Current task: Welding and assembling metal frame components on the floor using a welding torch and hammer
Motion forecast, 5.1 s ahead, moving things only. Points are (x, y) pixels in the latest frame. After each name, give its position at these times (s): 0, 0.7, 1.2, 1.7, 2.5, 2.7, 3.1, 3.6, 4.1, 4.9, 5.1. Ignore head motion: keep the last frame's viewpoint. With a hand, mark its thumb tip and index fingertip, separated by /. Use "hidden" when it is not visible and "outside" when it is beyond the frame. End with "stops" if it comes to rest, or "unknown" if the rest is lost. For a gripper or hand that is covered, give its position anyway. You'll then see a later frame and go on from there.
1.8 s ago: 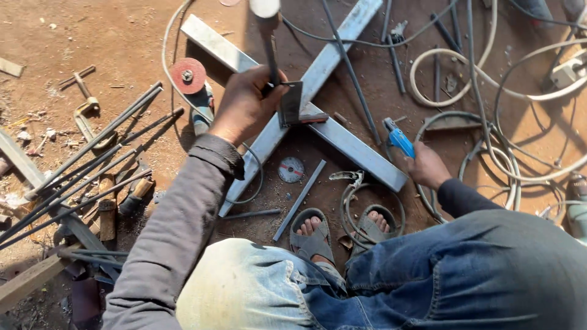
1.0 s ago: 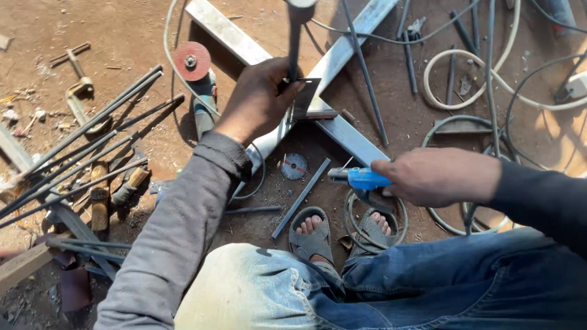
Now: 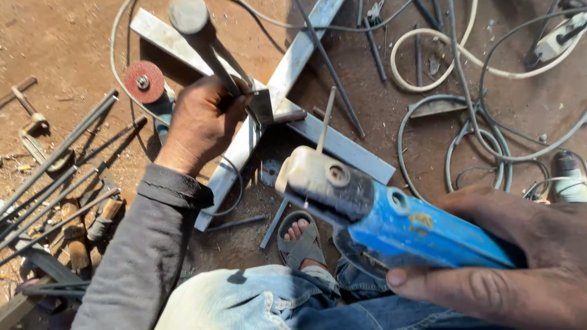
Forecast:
blue electrode holder: (404, 225) (373, 203) (344, 253) (381, 279) (310, 195) (308, 179) (285, 157) (275, 148) stops
metal post with round hammer-like head: (213, 57) (224, 51) (216, 57) (206, 53) (217, 52) (215, 49) (218, 47) (220, 55) (221, 57) (226, 52) (226, 52)
steel try square: (262, 107) (256, 106) (254, 102) (261, 101) (251, 104) stops
left hand: (249, 95)/(243, 96) (245, 93)/(240, 97) (239, 96)/(238, 97) (249, 94)/(243, 93) (239, 93)/(237, 91) (239, 93)/(235, 91) (235, 93)/(233, 92) (235, 93)/(237, 94) (238, 94)/(238, 97) (236, 89)/(232, 98) (237, 91)/(232, 99)
right hand: (405, 173)/(356, 118) (423, 229)/(366, 184) (394, 301)/(325, 273) outside/(407, 270) (341, 199)/(330, 185) (325, 171)/(323, 164) (298, 164)/(301, 145) (282, 159)/(291, 142) stops

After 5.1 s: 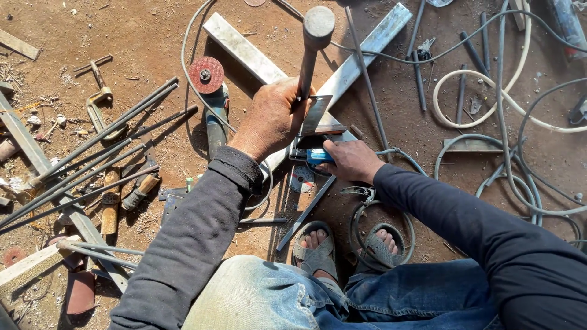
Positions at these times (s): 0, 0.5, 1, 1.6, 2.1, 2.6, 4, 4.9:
blue electrode holder: (317, 157) (318, 157) (320, 156) (324, 157) (325, 157) (328, 152) (351, 187) (336, 170)
metal post with round hammer-like head: (308, 64) (307, 70) (308, 70) (303, 78) (304, 80) (302, 78) (298, 59) (301, 85)
steel try square: (316, 116) (315, 118) (317, 118) (320, 121) (320, 121) (320, 119) (318, 119) (324, 131)
left hand: (309, 100)/(303, 107) (310, 103)/(302, 110) (310, 103)/(306, 109) (309, 109)/(314, 109) (309, 109)/(314, 108) (308, 109)/(314, 107) (306, 105)/(310, 103) (310, 119)/(315, 116)
right hand: (323, 167)/(332, 153) (323, 167)/(331, 152) (323, 167)/(331, 152) (325, 167)/(333, 152) (324, 167)/(334, 156) (321, 165)/(333, 157) (350, 183)/(359, 173) (330, 177)/(336, 161)

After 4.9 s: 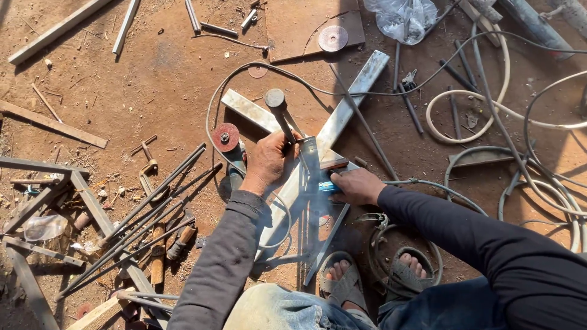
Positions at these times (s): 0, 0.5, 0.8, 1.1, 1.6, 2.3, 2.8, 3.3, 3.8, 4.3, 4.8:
blue electrode holder: (327, 187) (324, 186) (323, 186) (322, 185) (320, 186) (319, 219) (338, 224) stops
metal post with round hammer-like head: (283, 121) (284, 122) (285, 121) (286, 121) (285, 122) (277, 112) (279, 112) (276, 114) (279, 115) (268, 116) (272, 114)
left hand: (296, 147)/(299, 144) (297, 149)/(299, 146) (297, 148)/(299, 146) (297, 148)/(299, 146) (296, 146)/(299, 145) (288, 142)/(292, 139) (286, 141)/(289, 140) (286, 142)/(290, 140) (291, 142)/(295, 136) stops
right hand: (334, 199)/(338, 183) (331, 196)/(338, 183) (331, 195)/(339, 183) (332, 195)/(338, 184) (327, 196)/(335, 185) (333, 216)/(336, 211) (329, 170)/(329, 163) (320, 160)/(328, 159) stops

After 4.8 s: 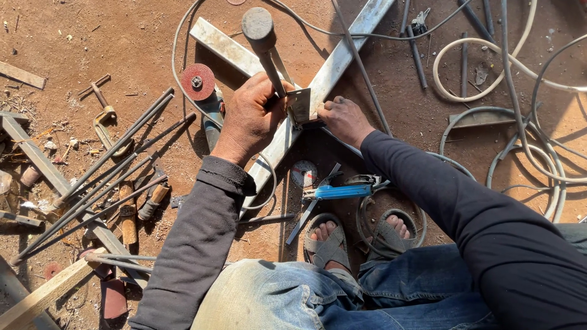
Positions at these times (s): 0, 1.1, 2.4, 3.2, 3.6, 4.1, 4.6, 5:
blue electrode holder: (338, 192) (326, 195) (401, 184) (390, 188) (393, 184) (379, 186) (327, 175) (318, 167)
metal post with round hammer-like head: (268, 62) (267, 55) (265, 62) (278, 57) (285, 64) (286, 63) (278, 63) (278, 68)
steel try square: (300, 106) (297, 109) (300, 108) (308, 115) (309, 122) (309, 120) (302, 121) (301, 124)
left hand: (293, 97)/(293, 96) (288, 96)/(288, 96) (287, 88)/(285, 91) (295, 101)/(297, 98) (298, 104)/(300, 103) (302, 103)/(300, 102) (295, 105)/(295, 107) (294, 110)/(294, 112)
right hand: (321, 115)/(326, 118) (339, 198)/(337, 180) (403, 172)/(410, 173) (403, 183)/(407, 170) (402, 177)/(412, 169) (395, 179)/(395, 165) (346, 169)/(345, 155) (333, 163)/(332, 150)

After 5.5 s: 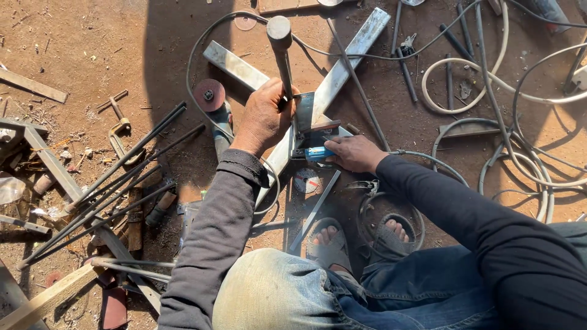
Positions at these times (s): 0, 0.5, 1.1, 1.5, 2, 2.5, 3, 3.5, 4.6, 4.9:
blue electrode holder: (317, 153) (321, 153) (321, 151) (317, 163) (318, 166) (318, 166) (319, 175) (320, 177) (324, 171) (324, 171)
right hand: (327, 160)/(327, 147) (331, 161)/(331, 148) (330, 160)/(331, 149) (328, 167)/(329, 155) (331, 169)/(333, 157) (332, 169)/(334, 158) (333, 175)/(334, 165) (330, 179)/(332, 169) (315, 127)/(321, 130) (316, 124)/(320, 130)

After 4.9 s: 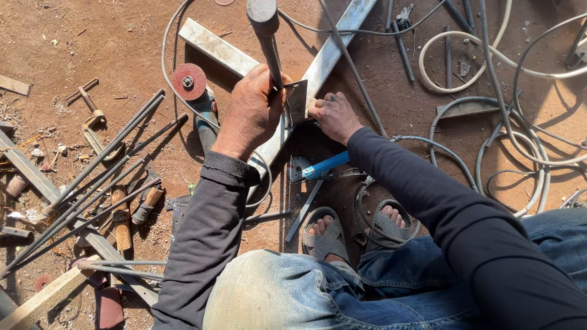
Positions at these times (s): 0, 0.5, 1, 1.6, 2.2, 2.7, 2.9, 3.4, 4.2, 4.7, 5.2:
blue electrode holder: (324, 166) (324, 166) (312, 174) (342, 146) (357, 135) (354, 147) (347, 147) (349, 146) (316, 153) (307, 148) (311, 147)
metal post with round hammer-like head: (270, 50) (266, 52) (268, 51) (265, 52) (269, 51) (274, 56) (276, 60) (276, 63) (273, 54) (277, 54) (279, 58)
right hand: (311, 112)/(316, 118) (310, 113)/(314, 119) (321, 159)/(327, 148) (358, 147)/(368, 135) (367, 137)/(377, 139) (370, 149)/(370, 135) (362, 146)/(360, 135) (359, 147)/(360, 135) (332, 152)/(332, 137) (324, 150)/(324, 134) (326, 149)/(326, 132)

